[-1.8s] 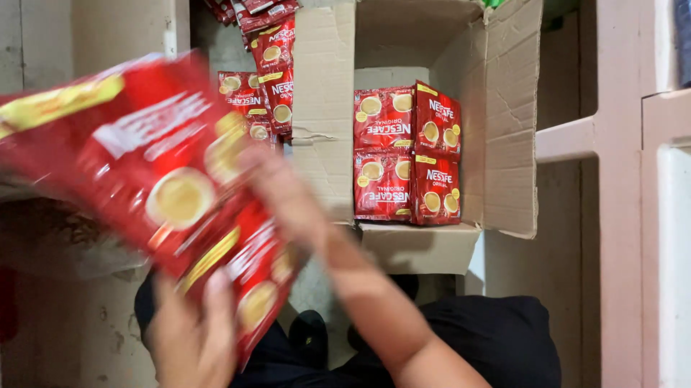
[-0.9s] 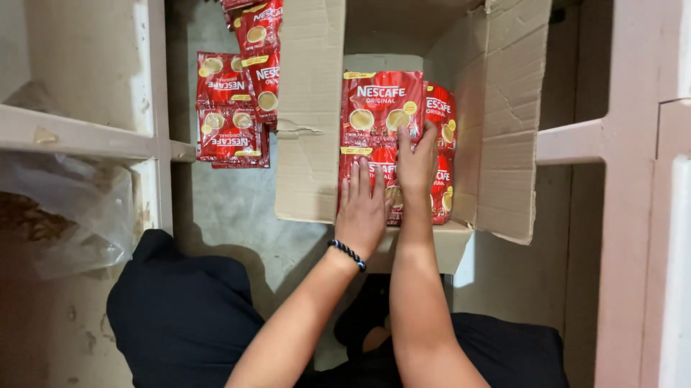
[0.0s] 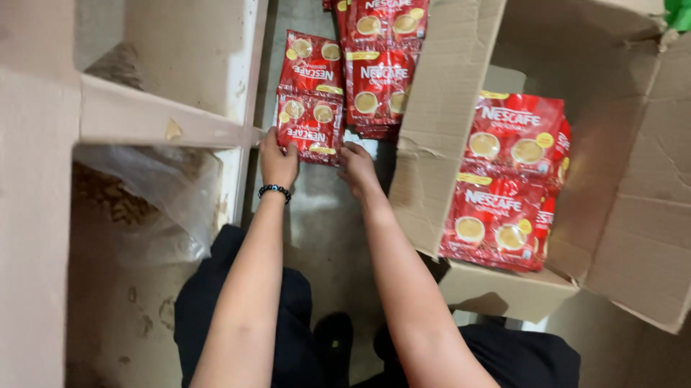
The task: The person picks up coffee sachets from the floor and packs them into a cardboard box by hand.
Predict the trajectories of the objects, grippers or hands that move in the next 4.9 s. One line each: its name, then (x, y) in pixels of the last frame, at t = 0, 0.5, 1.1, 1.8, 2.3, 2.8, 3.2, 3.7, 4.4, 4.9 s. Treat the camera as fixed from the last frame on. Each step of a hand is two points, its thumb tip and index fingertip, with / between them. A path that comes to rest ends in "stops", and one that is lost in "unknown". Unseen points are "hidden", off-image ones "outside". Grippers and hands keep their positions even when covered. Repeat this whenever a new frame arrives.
bunch of red Nescafe sachets: (311, 97) (313, 108) (298, 144) outside (673, 256) (664, 237) outside stops
bunch of red Nescafe sachets: (380, 56) (380, 56) (380, 56) (380, 56) (380, 56) (380, 56) (380, 56) (429, 103) (411, 133) (514, 163)
left hand: (289, 142)/(272, 126) (293, 153)/(283, 150) (303, 194)/(280, 177) (623, 320)/(614, 277) (608, 254)/(600, 203) (574, 254)/(560, 197) (447, 266)/(446, 260) (411, 140)/(389, 122) (386, 127)/(392, 140) (459, 165)/(462, 129)
right hand: (343, 149)/(341, 143) (340, 152)/(339, 158) (326, 152)/(291, 151) outside (612, 214)/(630, 187) (570, 181)/(615, 139) (418, 170)/(407, 132) (454, 132)/(480, 112) (432, 155)/(447, 157) (560, 181)/(535, 151)

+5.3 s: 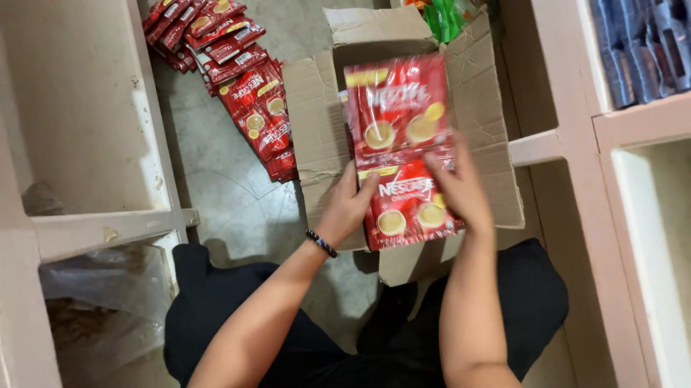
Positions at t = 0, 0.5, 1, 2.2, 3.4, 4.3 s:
bunch of red Nescafe sachets: (402, 156) (385, 162) (392, 166) (390, 180) stops
bunch of red Nescafe sachets: (259, 102) (259, 102) (259, 102) (256, 135) (307, 158) (435, 189)
left hand: (376, 174)/(370, 161) (404, 222)/(397, 178) (360, 187)/(359, 168) (254, 171)/(264, 175) (273, 155)/(286, 147) (310, 171)/(309, 161)
right hand: (427, 158)/(440, 131) (405, 171)/(433, 147) (403, 166)/(433, 138) (293, 147)/(299, 134) (332, 161)/(345, 131) (380, 155)/(380, 137)

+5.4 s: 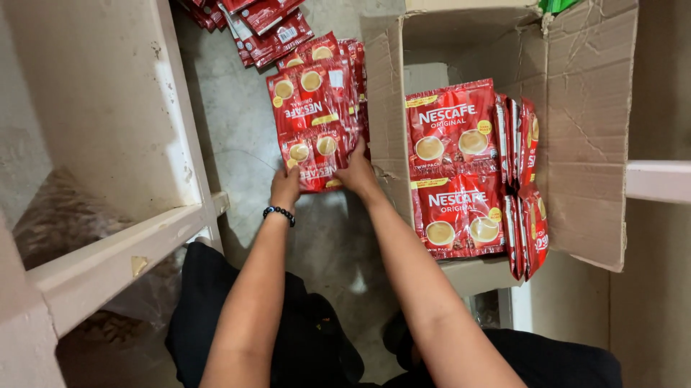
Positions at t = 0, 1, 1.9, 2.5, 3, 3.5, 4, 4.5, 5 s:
bunch of red Nescafe sachets: (313, 127) (278, 148) outside (512, 34) (471, 73) stops
bunch of red Nescafe sachets: (315, 52) (315, 52) (315, 52) (315, 52) (315, 52) (326, 99) (307, 134) (264, 162) (523, 33)
left hand: (295, 164)/(295, 171) (266, 156)/(288, 159) (537, 111)/(544, 95) (449, 2)/(446, 15) (293, 117)/(296, 121) (321, 155)/(310, 143) (314, 178)/(309, 179) (251, 199)/(275, 188) (487, 64)/(522, 52)
right hand: (339, 171)/(365, 132) (296, 192)/(301, 154) outside (542, 1)/outside (331, 140)/(325, 121) (355, 143)/(370, 121) (338, 170)/(367, 147) (271, 182)/(275, 144) outside

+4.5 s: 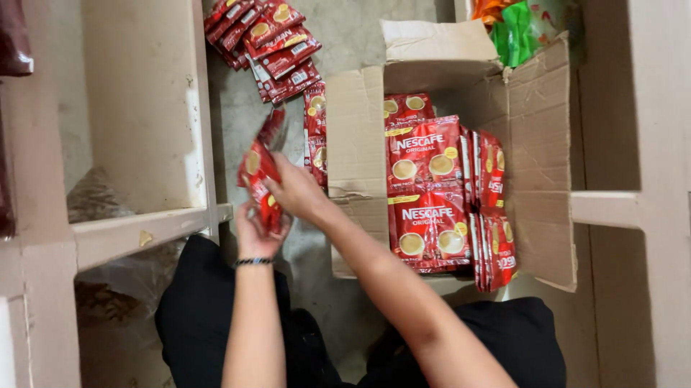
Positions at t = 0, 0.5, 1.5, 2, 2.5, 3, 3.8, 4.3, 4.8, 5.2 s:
bunch of red Nescafe sachets: (265, 172) (437, 72) (430, 45) (412, 55) (433, 67) (391, 91) (381, 98) (381, 103) (400, 104) (400, 104)
left hand: (251, 200)/(272, 195) (363, 69)/(398, 70) (397, 8)/outside (401, 49)/(389, 30) (410, 44)/(409, 41) (383, 97)/(388, 74) (402, 123)/(383, 122) (404, 128)/(389, 126) (265, 9)/(271, 13) (287, 134)/(278, 133)
right hand: (265, 180)/(272, 153) (512, 20)/(481, 22) (491, 26)/(482, 15) (456, 52)/(450, 45) (494, 46)/(479, 44) (435, 93)/(429, 86) (401, 110)/(406, 110) (426, 81)/(428, 75) (313, 210)/(307, 186) (297, 163)/(301, 149)

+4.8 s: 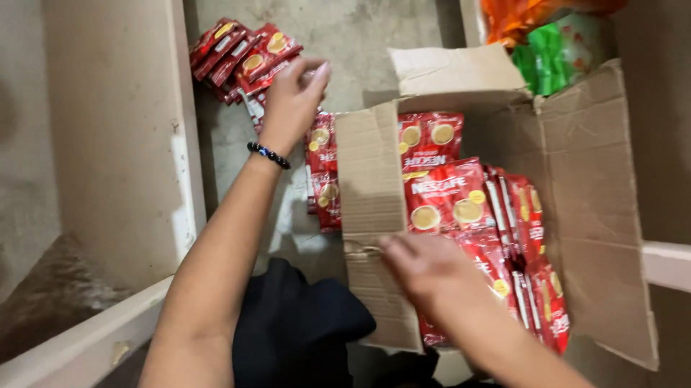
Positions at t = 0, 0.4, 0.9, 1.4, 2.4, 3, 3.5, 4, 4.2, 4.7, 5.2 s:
bunch of red Nescafe sachets: (323, 172) (332, 179) (331, 190) (313, 209) (565, 152) (506, 157) (497, 151) (504, 155) (496, 152) (473, 138) (473, 138)
folded bunch of red Nescafe sachets: (255, 110) (255, 110) (255, 110) (255, 110) (255, 110) (255, 110) (255, 110) (255, 110) (255, 110) (255, 110) (297, 134)
left hand: (328, 67)/(328, 69) (309, 175)/(299, 174) (323, 180)/(300, 186) (305, 177)/(284, 192) (602, 139)/(618, 123) (507, 135)/(505, 73) (477, 126)/(462, 108) (475, 133)/(499, 101) (455, 139)/(478, 104) (285, 64)/(276, 65) (288, 122)/(247, 133)
right hand: (396, 265)/(386, 240) (332, 206)/(334, 192) (344, 217)/(355, 204) (328, 210)/(330, 203) (529, 199)/(523, 196) (505, 217)/(514, 192) (456, 199)/(492, 163) (459, 182)/(483, 149) (447, 191)/(467, 170) (356, 135)/(355, 118) (331, 149)/(338, 123)

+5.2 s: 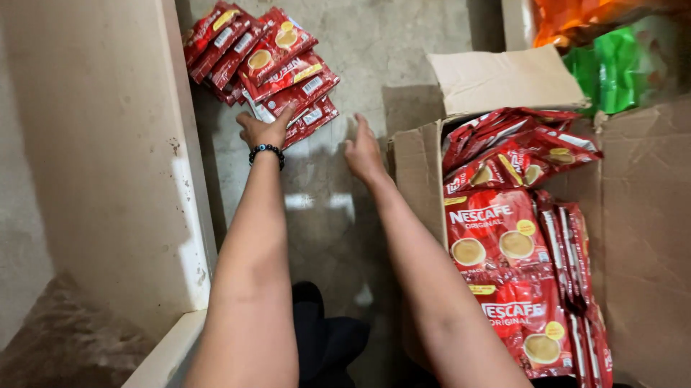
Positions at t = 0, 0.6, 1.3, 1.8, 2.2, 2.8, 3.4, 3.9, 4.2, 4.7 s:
folded bunch of red Nescafe sachets: (297, 84) (322, 115) (333, 141) (347, 151) (319, 184) (323, 187) (326, 176) (313, 145) (325, 148) (323, 141)
folded bunch of red Nescafe sachets: (304, 116) (320, 162) (329, 210) (372, 266) stops
left hand: (293, 107)/(244, 117) (304, 161)/(294, 145) (315, 139)/(301, 135) (316, 152)/(322, 144) (308, 191)/(285, 183) (302, 195)/(284, 189) (316, 143)/(304, 146) (287, 71)/(291, 96) (242, 56)/(254, 62) (264, 154)/(262, 166)
right hand: (346, 141)/(355, 110) (346, 134)/(360, 123) (332, 195)/(352, 178) (380, 162)/(362, 161) (348, 176)/(355, 173) (342, 205)/(343, 205) (354, 176)/(362, 168) (359, 146)/(350, 129) (382, 145)/(370, 130) (349, 177)/(347, 162)

